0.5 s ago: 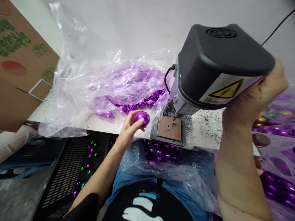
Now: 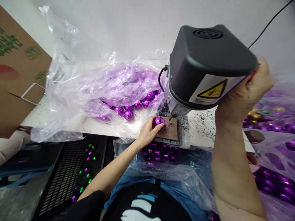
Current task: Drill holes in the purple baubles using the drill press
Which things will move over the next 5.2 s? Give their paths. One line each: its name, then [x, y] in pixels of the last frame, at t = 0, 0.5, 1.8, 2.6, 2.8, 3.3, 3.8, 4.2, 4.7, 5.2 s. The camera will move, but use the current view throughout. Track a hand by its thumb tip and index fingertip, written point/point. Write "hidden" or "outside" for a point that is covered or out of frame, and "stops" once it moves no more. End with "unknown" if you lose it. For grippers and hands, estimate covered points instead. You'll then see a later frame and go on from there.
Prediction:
shiny purple bauble: [159, 123] [168, 124] [168, 124] [168, 124] [167, 124] [158, 149] hidden hidden hidden hidden
shiny purple bauble: [129, 115] [129, 115] [129, 115] [129, 115] [129, 115] [129, 115] [130, 115] [136, 114] [161, 121] [168, 124]
drill press lever with red grip: [252, 75] [252, 78] [220, 130] [204, 128] [239, 104] hidden hidden hidden hidden hidden
left hand: [163, 123]/[160, 118] [173, 129]/[168, 119] [172, 127]/[169, 119] [172, 128]/[169, 119] [172, 128]/[169, 118] [160, 142]/[157, 128] [134, 115]/[129, 112] [136, 113]/[138, 110] [163, 122]/[160, 114] [171, 128]/[169, 118]
right hand: [254, 59]/[233, 78] [247, 58]/[230, 78] [214, 119]/[204, 119] [205, 126]/[200, 125] [245, 98]/[222, 99] unknown

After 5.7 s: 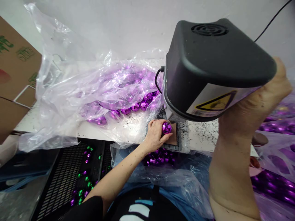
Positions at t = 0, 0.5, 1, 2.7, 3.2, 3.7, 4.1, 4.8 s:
shiny purple bauble: [167, 128] [166, 127] [167, 127] [156, 164] hidden hidden hidden hidden
shiny purple bauble: [125, 110] [125, 110] [125, 110] [124, 109] [134, 115] [160, 125] [163, 128] [166, 128]
drill press lever with red grip: hidden [232, 137] [223, 143] [264, 90] [265, 87] [265, 86] [265, 85] [261, 110]
left hand: [170, 133]/[168, 123] [170, 132]/[167, 122] [170, 132]/[168, 122] [130, 111]/[130, 107] [136, 117]/[136, 108] [162, 127]/[160, 120] [167, 132]/[164, 121] [170, 133]/[167, 124]
right hand: [255, 57]/[238, 82] [215, 128]/[217, 126] [207, 131]/[204, 134] [258, 68]/[236, 86] [259, 62]/[237, 86] unknown

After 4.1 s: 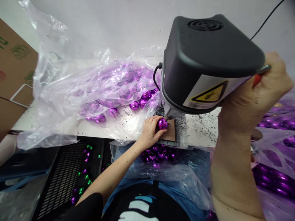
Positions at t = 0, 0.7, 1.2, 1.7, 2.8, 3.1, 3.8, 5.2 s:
shiny purple bauble: [162, 125] [165, 125] [166, 124] [165, 124] [157, 146] hidden hidden hidden
shiny purple bauble: [134, 106] [134, 106] [134, 106] [134, 106] [134, 106] [135, 107] [153, 126] [164, 125]
drill press lever with red grip: [257, 78] [253, 102] [222, 134] [216, 136] [261, 75] [260, 75] [256, 73] [256, 72]
left hand: [166, 129]/[163, 118] [169, 130]/[166, 120] [169, 130]/[166, 120] [169, 130]/[166, 121] [163, 152]/[164, 136] [139, 112]/[142, 108] [156, 130]/[154, 121] [169, 131]/[164, 119]
right hand: [252, 54]/[235, 79] [239, 88]/[229, 94] [207, 124]/[206, 124] [204, 129]/[201, 123] [257, 62]/[235, 83] [255, 63]/[233, 82] [259, 51]/[233, 78] [261, 51]/[234, 77]

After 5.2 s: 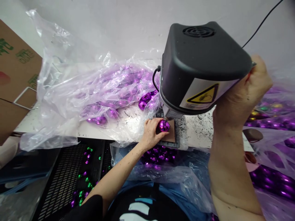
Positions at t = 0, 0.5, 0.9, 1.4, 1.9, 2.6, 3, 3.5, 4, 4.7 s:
shiny purple bauble: [142, 105] [142, 105] [142, 105] [142, 105] [142, 105] [142, 103] [141, 108] [150, 126] [161, 127] [164, 127]
drill press lever with red grip: [248, 75] [226, 130] [217, 134] [210, 136] [252, 92] [250, 86] [251, 86] [250, 86] [250, 85] [229, 114]
left hand: [169, 132]/[164, 121] [168, 132]/[164, 121] [168, 132]/[164, 121] [169, 132]/[164, 121] [169, 133]/[164, 121] [143, 106]/[144, 102] [139, 106]/[143, 103] [152, 128]/[152, 121] [166, 129]/[163, 121] [168, 130]/[165, 122]
right hand: [250, 56]/[228, 79] [210, 121]/[206, 122] [204, 127]/[202, 124] [200, 128]/[193, 129] [256, 75]/[223, 89] [252, 75]/[225, 85] [251, 75]/[226, 85] [253, 73]/[226, 82] [254, 74]/[228, 83] unknown

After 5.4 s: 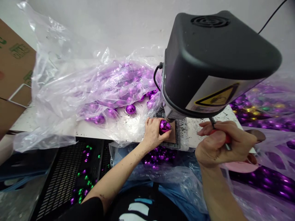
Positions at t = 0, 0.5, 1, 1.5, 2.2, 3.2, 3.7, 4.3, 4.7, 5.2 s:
shiny purple bauble: [165, 126] [165, 127] [165, 127] [157, 154] hidden hidden hidden hidden hidden hidden
shiny purple bauble: [130, 109] [130, 109] [130, 109] [130, 109] [143, 122] [165, 127] stops
drill press lever with red grip: [221, 137] [215, 137] [246, 105] [256, 95] [272, 78] [252, 110] [245, 123] [222, 137] [216, 137] [213, 137]
left hand: [168, 130]/[165, 123] [168, 130]/[165, 122] [169, 130]/[166, 121] [161, 157]/[161, 139] [146, 126]/[145, 115] [168, 132]/[166, 120] stops
right hand: [212, 128]/[209, 129] [211, 129]/[201, 129] [257, 100]/[225, 102] [281, 69]/[237, 85] [274, 62]/[239, 84] [263, 53]/[236, 81] [233, 116]/[226, 111] [208, 131]/[210, 127] [209, 132]/[204, 129] [210, 132]/[204, 127]

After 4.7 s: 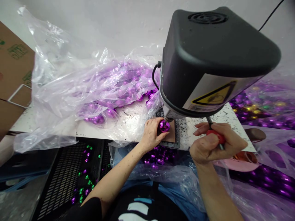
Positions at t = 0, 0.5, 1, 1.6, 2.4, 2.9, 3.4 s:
shiny purple bauble: [165, 126] [165, 126] [152, 152] hidden hidden hidden hidden
shiny purple bauble: hidden hidden [142, 107] [147, 105] [133, 110] [148, 132] [161, 128]
drill press lever with red grip: [215, 136] [212, 137] [273, 80] [271, 80] [272, 75] [270, 62] [271, 62]
left hand: [168, 131]/[164, 120] [168, 132]/[164, 120] [156, 159]/[157, 142] [148, 108]/[153, 102] [140, 106]/[142, 104] [156, 128]/[155, 122] [167, 132]/[163, 119]
right hand: [207, 132]/[203, 128] [209, 132]/[202, 126] [279, 69]/[234, 85] [277, 67]/[236, 87] [278, 61]/[236, 83] [274, 50]/[236, 78] [282, 49]/[236, 76]

